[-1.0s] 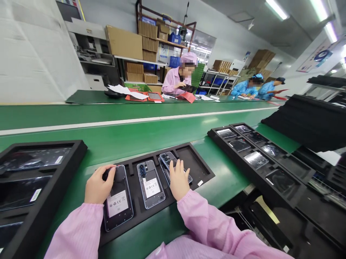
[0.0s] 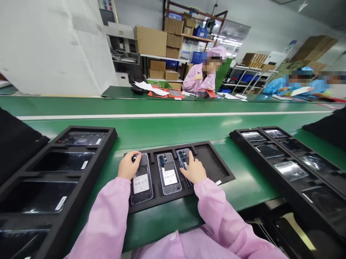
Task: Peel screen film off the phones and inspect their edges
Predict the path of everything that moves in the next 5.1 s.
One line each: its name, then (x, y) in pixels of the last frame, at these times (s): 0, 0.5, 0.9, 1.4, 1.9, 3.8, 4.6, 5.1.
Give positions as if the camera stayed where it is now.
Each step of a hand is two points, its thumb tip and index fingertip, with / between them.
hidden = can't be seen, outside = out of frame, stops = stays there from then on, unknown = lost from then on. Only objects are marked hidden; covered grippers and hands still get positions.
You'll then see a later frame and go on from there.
blue smartphone: (141, 178) (141, 178) (141, 178) (141, 178) (144, 181) (184, 185) (159, 169) (163, 177)
blue smartphone: (169, 173) (169, 173) (169, 173) (163, 170) (166, 170) (192, 181) (165, 161) (168, 167)
blue smartphone: (184, 168) (169, 167) (169, 164) (169, 163) (168, 164) (193, 185) (165, 169) (170, 176)
blue smartphone: (188, 164) (161, 168) (154, 168) (160, 166) (173, 166) (206, 174) (172, 149) (174, 151)
left hand: (139, 155)/(141, 155) (143, 153)/(142, 154) (143, 150)/(142, 151) (143, 149)/(141, 150) (139, 154)/(148, 154) (191, 197)/(200, 183) (179, 187)/(158, 144) (184, 191)/(168, 153)
right hand: (182, 168)/(191, 152) (164, 166)/(172, 147) (158, 164)/(169, 151) (158, 163)/(169, 147) (162, 163)/(171, 143) (175, 158)/(172, 176) (166, 187)/(161, 154) (166, 190)/(164, 156)

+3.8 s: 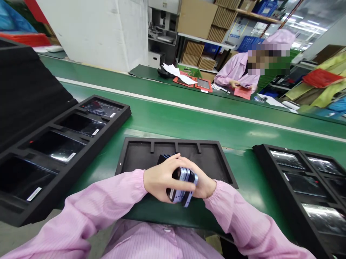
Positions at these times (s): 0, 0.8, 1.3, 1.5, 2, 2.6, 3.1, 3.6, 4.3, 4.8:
blue smartphone: (176, 184) (157, 159) (157, 169) (157, 172) (158, 169) (156, 166) (157, 173) (158, 172) (159, 167) (160, 159)
blue smartphone: (182, 185) (160, 157) (162, 165) (161, 169) (162, 166) (160, 162) (161, 169) (161, 168) (163, 163) (164, 157)
blue smartphone: (187, 187) (164, 158) (166, 164) (165, 167) (165, 164) (164, 162) (165, 168) (165, 167) (167, 163) (168, 157)
blue smartphone: (191, 189) (167, 158) (169, 164) (169, 167) (169, 164) (168, 162) (169, 168) (169, 167) (171, 163) (171, 157)
left hand: (178, 199)/(192, 190) (168, 185)/(161, 133) (171, 191)/(167, 145) (170, 193)/(166, 148) (170, 187)/(166, 144) (169, 182)/(165, 142) (169, 195)/(166, 147) (168, 193)/(166, 147) (172, 184)/(166, 143) (173, 159)/(166, 144)
right hand: (175, 154)/(166, 170) (157, 178)/(163, 144) (157, 182)/(165, 147) (156, 183)/(164, 149) (156, 181)/(165, 147) (156, 177)/(163, 146) (155, 180)/(163, 148) (156, 181)/(164, 148) (156, 182)/(163, 147) (154, 179)/(164, 144)

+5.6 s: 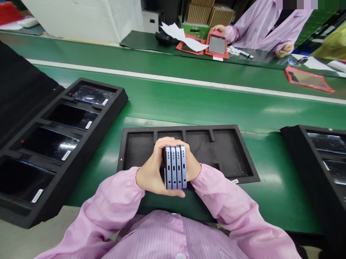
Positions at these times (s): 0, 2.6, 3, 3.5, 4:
blue smartphone: (168, 168) (179, 150) (173, 161) (170, 165) (170, 165)
blue smartphone: (174, 168) (184, 150) (178, 161) (175, 165) (176, 165)
blue smartphone: (178, 168) (188, 150) (182, 161) (180, 165) (181, 165)
blue smartphone: (184, 168) (192, 150) (187, 162) (185, 165) (186, 165)
left hand: (183, 208)/(178, 146) (190, 175)/(184, 129) (184, 198)/(182, 140) (185, 199)/(180, 143) (183, 200)/(181, 144)
right hand: (162, 184)/(169, 144) (173, 164)/(183, 135) (166, 172)/(175, 138) (165, 176)/(177, 142) (164, 178)/(179, 141)

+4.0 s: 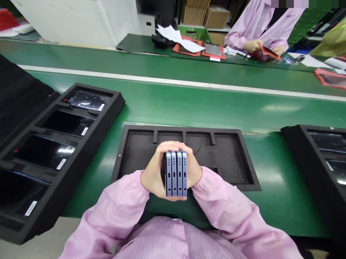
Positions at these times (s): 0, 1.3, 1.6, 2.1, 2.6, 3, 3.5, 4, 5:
left hand: (182, 211)/(179, 151) (185, 204)/(175, 140) (185, 202)/(176, 143) (183, 208)/(176, 147) (188, 205)/(178, 153) (188, 204)/(180, 152) (181, 212)/(178, 148) (183, 212)/(180, 152) (184, 213)/(174, 151)
right hand: (163, 186)/(177, 148) (164, 187)/(175, 144) (166, 188)/(175, 144) (164, 186)/(175, 146) (166, 184)/(170, 151) (166, 183)/(171, 151) (163, 186)/(174, 146) (163, 185)/(174, 149) (160, 184)/(170, 148)

